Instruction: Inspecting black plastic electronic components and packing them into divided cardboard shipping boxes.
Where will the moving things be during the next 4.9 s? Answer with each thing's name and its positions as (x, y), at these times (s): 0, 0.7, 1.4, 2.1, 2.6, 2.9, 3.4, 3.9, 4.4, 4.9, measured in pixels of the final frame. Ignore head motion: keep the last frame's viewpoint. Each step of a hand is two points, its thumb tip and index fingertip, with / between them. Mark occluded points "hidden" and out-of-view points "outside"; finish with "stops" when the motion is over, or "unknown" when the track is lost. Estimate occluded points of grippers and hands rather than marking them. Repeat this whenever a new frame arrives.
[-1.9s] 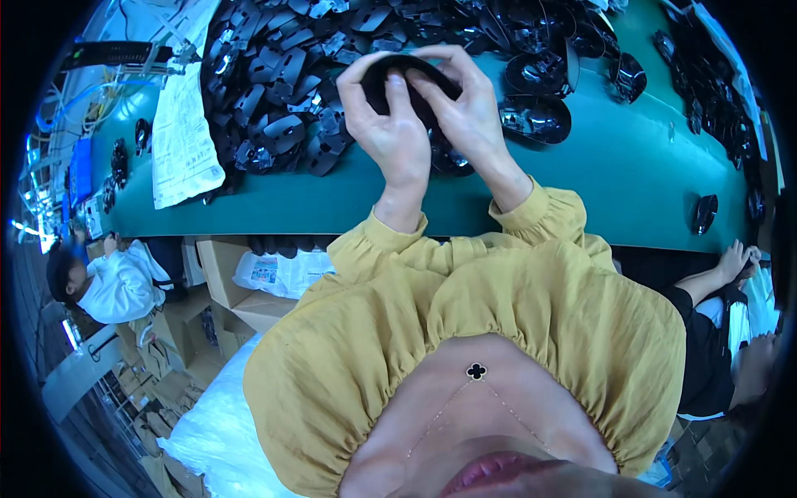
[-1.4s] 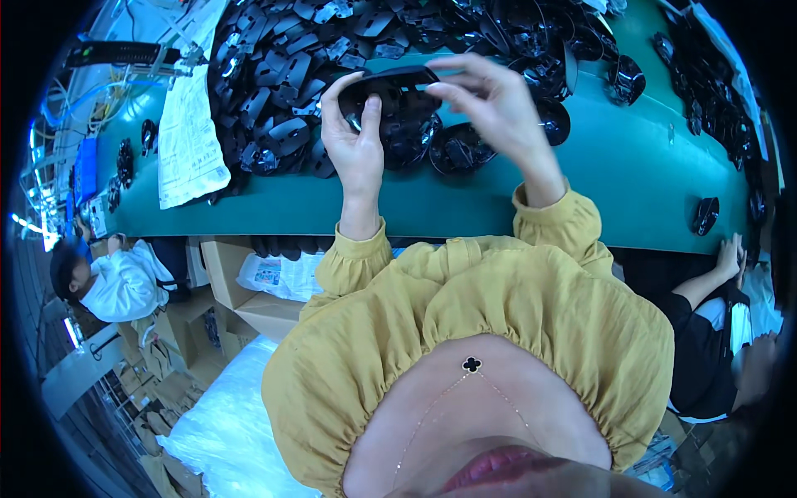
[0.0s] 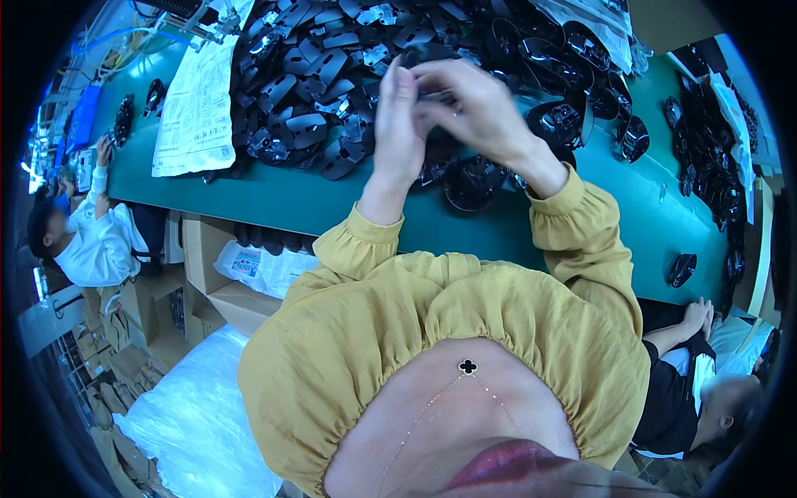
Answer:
black plastic mouse shell: (426, 68) (342, 128) (407, 116) (464, 131) (478, 143) (481, 138) (472, 124) (451, 117) (413, 105) (409, 111)
black plastic mouse shell: hidden hidden hidden hidden hidden hidden hidden hidden (513, 40) (377, 86)
left hand: (403, 82)/(400, 63) (350, 117)/(338, 101) (416, 105)/(400, 71) (459, 121)/(439, 87) (472, 132)/(470, 112) (469, 126)/(470, 108) (457, 108)/(457, 93) (426, 102)/(419, 79) (404, 104)/(407, 79) (378, 84)/(377, 70)
right hand: (426, 100)/(424, 76) (437, 21)/(434, 13) (501, 127)/(490, 116) (523, 128)/(494, 113) (478, 135)/(480, 125) (477, 130)/(478, 122) (465, 114)/(469, 100) (503, 102)/(506, 98) (507, 46)/(514, 38) (412, 97)/(404, 80)

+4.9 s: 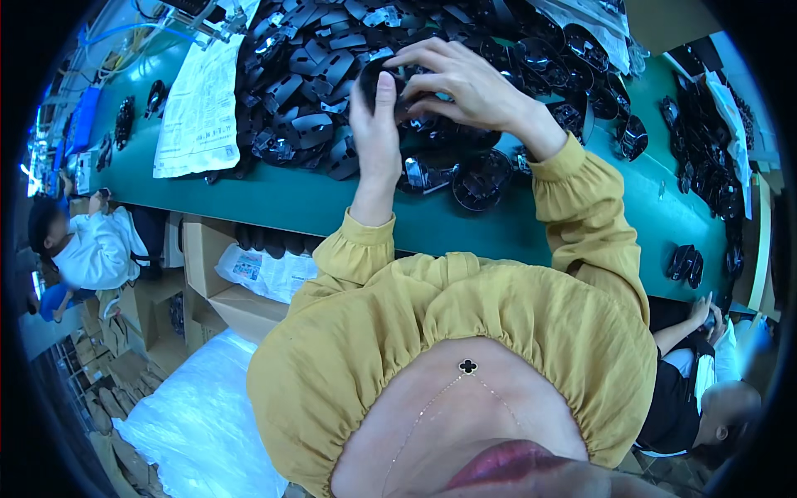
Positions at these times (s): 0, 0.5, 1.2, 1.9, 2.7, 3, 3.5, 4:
black plastic mouse shell: (381, 86) (342, 110) (433, 125) (473, 153) (467, 139) (469, 144) (468, 130) (442, 132)
black plastic mouse button plate: hidden (426, 34) (462, 126) hidden hidden hidden hidden hidden
left hand: (382, 84)/(380, 71) (337, 113)/(319, 99) (422, 124)/(416, 92) (469, 151)/(454, 124) (457, 132)/(456, 111) (457, 132)/(456, 114) (456, 126)/(446, 103) (424, 122)/(426, 100)
right hand: (417, 97)/(409, 80) (411, 47)/(434, 23) (478, 116)/(467, 102) (478, 146)/(480, 142) (467, 136)/(467, 131) (464, 140)/(463, 133) (504, 127)/(506, 120) (488, 64)/(500, 46)

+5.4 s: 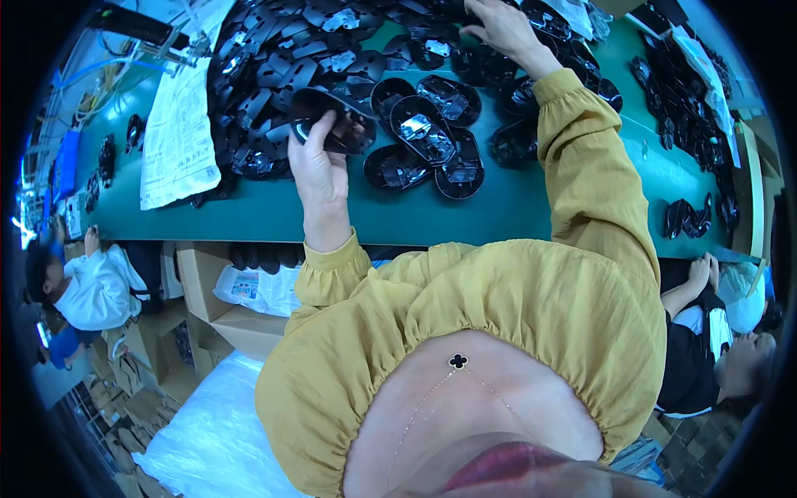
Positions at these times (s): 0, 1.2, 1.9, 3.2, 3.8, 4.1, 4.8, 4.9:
black plastic mouse shell: (333, 121) (439, 118) (461, 144) (416, 124) (319, 136) (263, 213) (346, 279) (344, 275)
black plastic mouse shell: (460, 168) (460, 168) (460, 168) (460, 168) (460, 168) (431, 183) (437, 181) (438, 183)
left hand: (332, 115)/(324, 100) (421, 116)/(421, 84) (452, 135)/(442, 114) (404, 113)/(385, 103) (308, 142)/(306, 117) (233, 240)/(239, 210) (354, 289)/(334, 272) (354, 286)/(332, 273)
right hand: (467, 26)/(471, 8) (507, 108)/(475, 90) (463, 138)/(463, 129) (461, 123)/(461, 111) (444, 181)/(450, 132) (432, 181)/(431, 139) (445, 167)/(442, 144) (446, 169)/(442, 145)

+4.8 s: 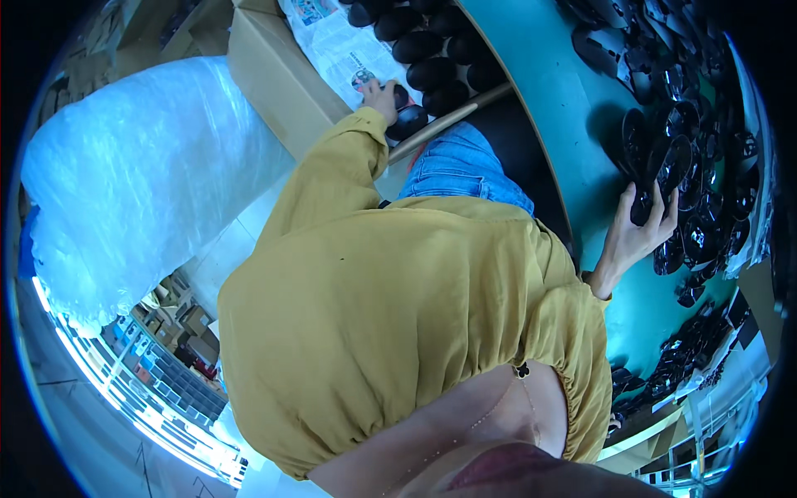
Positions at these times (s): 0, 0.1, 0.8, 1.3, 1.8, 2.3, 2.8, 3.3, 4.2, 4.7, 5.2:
black plastic mouse shell: (688, 178) (688, 178) (688, 178) (688, 178) (688, 178) (688, 178) (688, 178) (688, 178) (675, 177) (667, 177) (681, 195)
black plastic mouse shell: (677, 127) (677, 127) (677, 127) (677, 127) (677, 127) (677, 127) (677, 127) (677, 127) (651, 144) (635, 154) outside
black plastic mouse shell: (670, 162) (671, 163) (656, 189) (649, 185) (633, 153) (408, 63) (362, 54) (356, 46) stops
black plastic mouse shell: (635, 143) (635, 143) (608, 126) (352, 73) (381, 73) stops
black plastic mouse shell: (643, 202) (643, 206) (643, 236) (639, 232) (636, 224) (442, 102) (441, 88) (404, 77) (333, 21) stops
left hand: (395, 112)/(399, 82) (397, 111)/(395, 81) (588, 132)/(615, 119) (363, 70)/(359, 54) (407, 58)/(379, 20) (396, 88)/(425, 54) (368, 66)/(350, 42) (423, 96)/(432, 28) (334, 10)/(308, 7) (602, 156)/(653, 167) outside
right hand: (633, 187)/(655, 182) (632, 189)/(655, 183) (628, 214)/(644, 214) (631, 215)/(642, 215) (610, 199)/(625, 187) (419, 99)/(422, 84) (427, 67)/(430, 56) (424, 37)/(402, 46) (658, 140)/(690, 149) (620, 177)/(680, 181) (668, 199)/(666, 205)

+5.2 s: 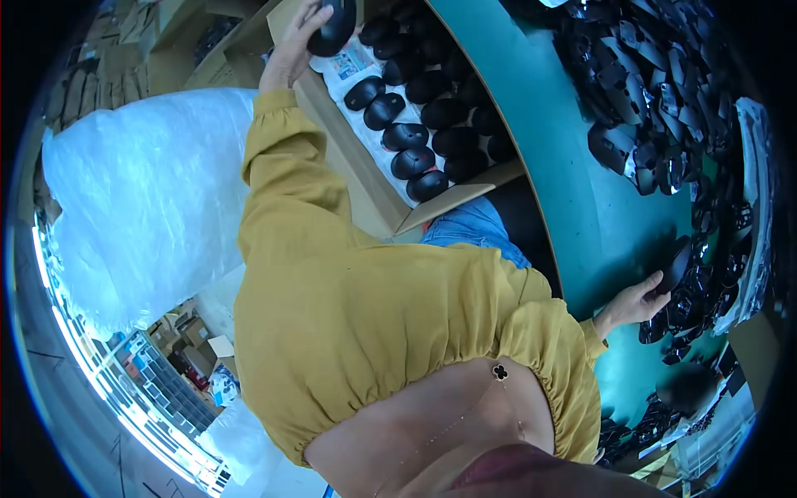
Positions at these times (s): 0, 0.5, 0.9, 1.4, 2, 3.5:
black plastic mouse shell: (673, 266) (665, 286) (656, 254) (448, 120) (344, 49) hidden
black plastic mouse shell: (331, 25) (348, 76) (345, 71) (355, 70) (355, 70) hidden
left hand: (330, 14)/outside (366, 69)/(366, 64) (348, 68)/(346, 58) (445, 148)/(466, 115) (350, 57)/(344, 38) unknown
right hand: (659, 272)/(658, 275) (648, 300)/(649, 304) (639, 284)/(650, 286) (458, 127)/(463, 107) (466, 166)/(462, 153) outside

